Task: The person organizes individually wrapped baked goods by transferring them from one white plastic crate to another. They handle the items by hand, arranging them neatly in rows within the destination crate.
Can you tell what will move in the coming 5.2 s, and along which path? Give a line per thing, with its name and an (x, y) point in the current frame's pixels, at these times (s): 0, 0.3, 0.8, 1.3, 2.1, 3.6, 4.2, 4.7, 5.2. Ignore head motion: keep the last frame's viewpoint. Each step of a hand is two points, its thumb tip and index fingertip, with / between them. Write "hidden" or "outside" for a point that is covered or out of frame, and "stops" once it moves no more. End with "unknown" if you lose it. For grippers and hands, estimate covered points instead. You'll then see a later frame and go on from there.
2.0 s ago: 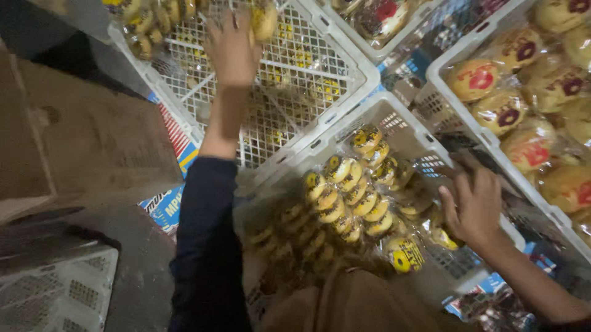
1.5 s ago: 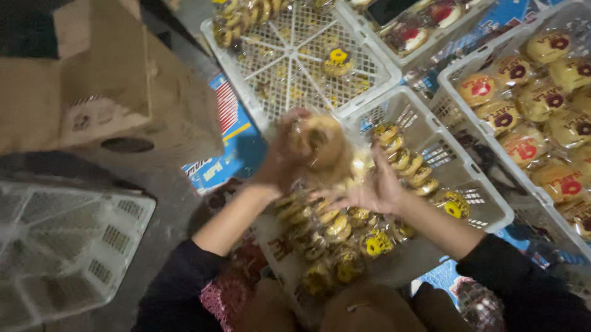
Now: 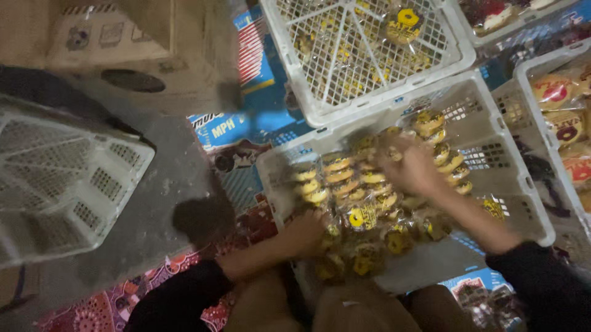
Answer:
wrapped donut with yellow label: (404, 26) (396, 23) (358, 213) hidden hidden hidden hidden hidden hidden
left hand: (331, 253)/(326, 221) (338, 247)/(331, 208) (309, 208)/(313, 189) (310, 187)/(308, 165) (311, 170)/(304, 154) (329, 123)/(311, 81) (338, 124)/(315, 84) (337, 124)/(316, 84) (337, 123)/(320, 85)
right hand: (378, 152)/(379, 147) (384, 38)/(430, 8) (386, 212)/(339, 191) outside outside outside outside outside outside

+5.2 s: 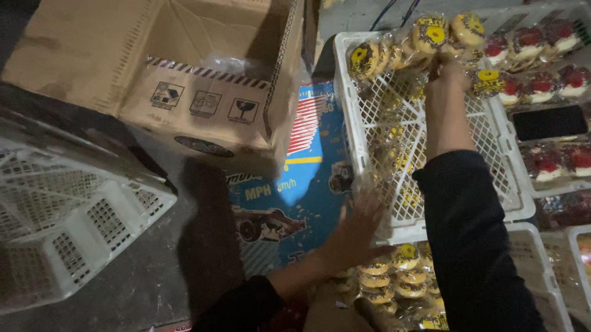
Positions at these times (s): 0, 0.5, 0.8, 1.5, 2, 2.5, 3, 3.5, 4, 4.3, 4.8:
wrapped donut with yellow label: (429, 35) (428, 195) (436, 225) outside outside hidden hidden hidden hidden hidden hidden
bunch of wrapped donuts: (467, 30) (467, 30) (467, 30) (467, 30) (467, 30) (489, 33) (448, 213) (450, 320) (483, 325) hidden hidden
left hand: (393, 252)/(382, 204) (395, 257)/(379, 207) (398, 260)/(382, 212) (386, 265)/(379, 223) (398, 258)/(385, 215) (406, 254)/(396, 213) (414, 293)/(400, 231) outside/(443, 288) (400, 288)/(396, 264) (392, 264)/(386, 221) (409, 270)/(401, 211)
right hand: (443, 50)/(446, 55) (452, 200)/(453, 198) (444, 209)/(450, 171) outside/(493, 317) (499, 202)/(507, 194) (471, 42)/(512, 11) (451, 246)/(484, 205) outside/(488, 320) outside (485, 280)/(502, 275) (367, 64)/(402, 41)

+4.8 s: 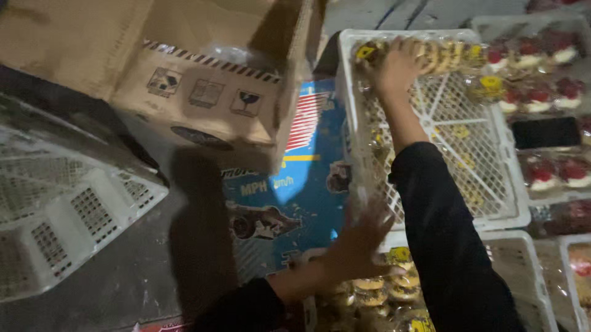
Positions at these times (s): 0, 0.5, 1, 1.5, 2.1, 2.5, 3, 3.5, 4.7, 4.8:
bunch of wrapped donuts: (372, 57) (412, 149) (330, 328) hidden hidden hidden hidden hidden hidden hidden
bunch of wrapped donuts: (416, 55) (416, 55) (416, 55) (416, 55) (388, 68) (388, 295) hidden hidden hidden hidden
bunch of wrapped donuts: (439, 56) (439, 56) (439, 56) (439, 56) (439, 56) (439, 56) (439, 56) (419, 43) hidden hidden
left hand: (399, 271)/(392, 212) (369, 231)/(374, 210) (366, 238)/(370, 223) (368, 231)/(371, 214) (369, 229)/(374, 211) (356, 226)/(359, 210) (373, 225)/(370, 204) (394, 231)/(388, 205) (389, 250)/(378, 215) (386, 251)/(376, 215)
right hand: (363, 63)/(398, 40) (412, 155)/(447, 124) (330, 313)/(332, 289) (397, 95)/(413, 86) (386, 85)/(413, 46) (391, 303)/(382, 268) (421, 155)/(429, 140) (407, 53)/(435, 29) (448, 71)/(498, 53) (440, 58)/(500, 43)

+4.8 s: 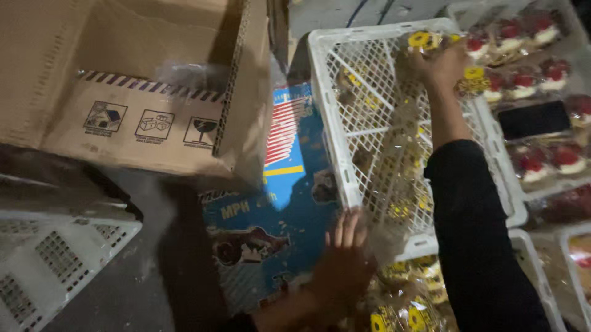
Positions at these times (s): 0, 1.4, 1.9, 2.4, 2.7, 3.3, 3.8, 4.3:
white plastic crate: (434, 290) (434, 290) (434, 290) (434, 290) (434, 290) outside (483, 309) (499, 191)
wrapped donut with yellow label: (472, 80) (486, 94) (461, 63) (558, 302) outside hidden hidden hidden
wrapped donut with yellow label: (454, 41) (454, 41) (458, 52) (560, 313) outside hidden hidden hidden
left hand: (377, 260)/(363, 224) (379, 266)/(376, 242) (387, 280)/(375, 243) (379, 272)/(370, 241) (336, 287)/(332, 268) outside outside/(303, 301) (396, 112)/(394, 87)
right hand: (415, 50)/(474, 31) (464, 109)/(507, 85) (437, 66)/(463, 35) (539, 310)/(525, 265) outside/(477, 292) outside outside outside

